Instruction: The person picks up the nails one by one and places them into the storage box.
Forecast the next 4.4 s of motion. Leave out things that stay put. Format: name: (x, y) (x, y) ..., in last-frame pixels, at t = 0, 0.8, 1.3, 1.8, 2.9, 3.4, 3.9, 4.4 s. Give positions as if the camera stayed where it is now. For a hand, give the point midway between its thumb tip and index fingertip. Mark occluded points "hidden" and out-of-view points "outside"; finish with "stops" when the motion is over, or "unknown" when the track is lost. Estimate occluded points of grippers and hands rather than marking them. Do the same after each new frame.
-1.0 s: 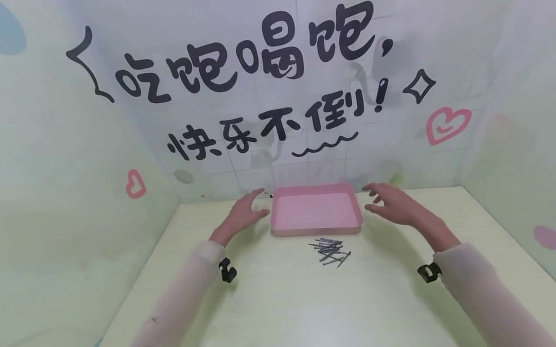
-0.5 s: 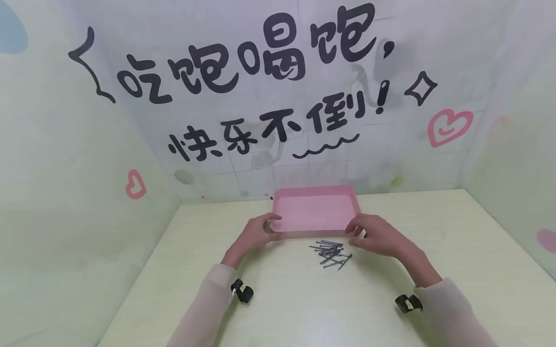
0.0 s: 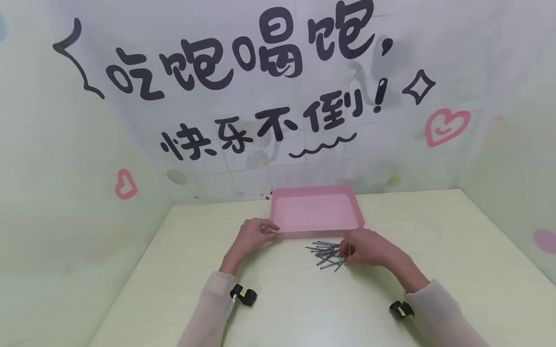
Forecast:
dark metal nail: hidden (339, 255) (342, 253) hidden (343, 250) (339, 232) (330, 210) (331, 211)

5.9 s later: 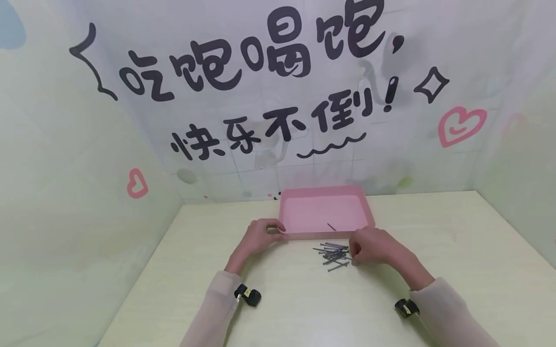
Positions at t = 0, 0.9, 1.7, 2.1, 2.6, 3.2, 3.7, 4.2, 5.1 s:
dark metal nail: (347, 259) (348, 257) (348, 247) (348, 237) (345, 222) (346, 219) (337, 230) stops
right hand: (346, 260) (351, 256) (351, 246) (349, 239) (347, 226) (347, 223) (342, 226) (336, 244) (339, 260)

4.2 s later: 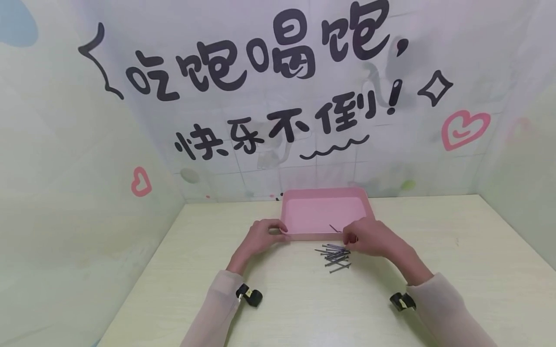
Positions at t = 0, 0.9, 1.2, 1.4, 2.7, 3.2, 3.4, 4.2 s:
dark metal nail: (339, 269) (339, 269) (337, 268) (338, 268) (342, 253) (342, 239) (341, 234) (345, 224)
right hand: (338, 246) (341, 262) (341, 262) (342, 262) (344, 247) (343, 237) (344, 234) (349, 224)

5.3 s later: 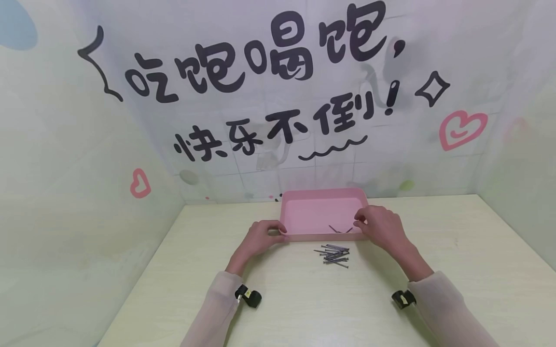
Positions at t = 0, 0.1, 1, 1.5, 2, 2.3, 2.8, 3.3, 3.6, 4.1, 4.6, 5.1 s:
dark metal nail: hidden hidden hidden hidden (333, 257) (333, 257) (333, 254) (334, 248) (334, 243) (334, 235) (335, 226) (337, 223)
right hand: (347, 222) (346, 222) (331, 254) (333, 257) (336, 256) (336, 255) (336, 252) (335, 246) (336, 241) (336, 234) (340, 227) (341, 224)

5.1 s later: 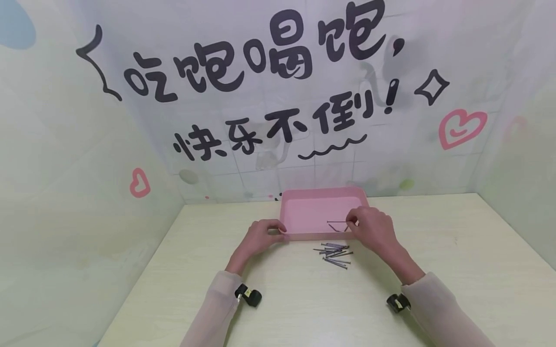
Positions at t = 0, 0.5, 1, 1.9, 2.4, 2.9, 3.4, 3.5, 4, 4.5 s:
dark metal nail: (337, 222) (352, 230) stops
dark metal nail: hidden hidden (345, 255) (338, 255) (338, 255) (338, 255) (339, 253) (339, 252) (339, 248) (339, 243)
right hand: (340, 223) (342, 222) (335, 243) (341, 255) (341, 255) (342, 255) (341, 252) (341, 251) (339, 246) (340, 242)

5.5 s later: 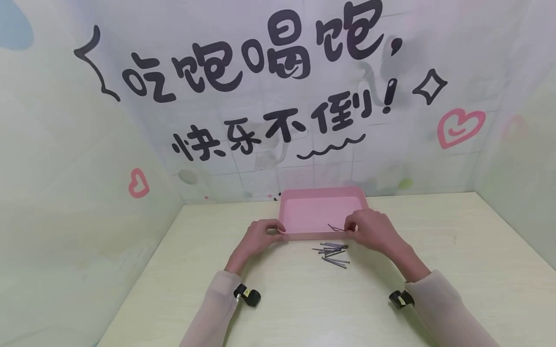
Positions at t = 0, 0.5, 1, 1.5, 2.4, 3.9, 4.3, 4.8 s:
dark metal nail: (338, 228) (339, 222) (343, 216) (334, 207) stops
right hand: (338, 232) (341, 226) (344, 220) (343, 218) (333, 244) (338, 250) (339, 246) (338, 242)

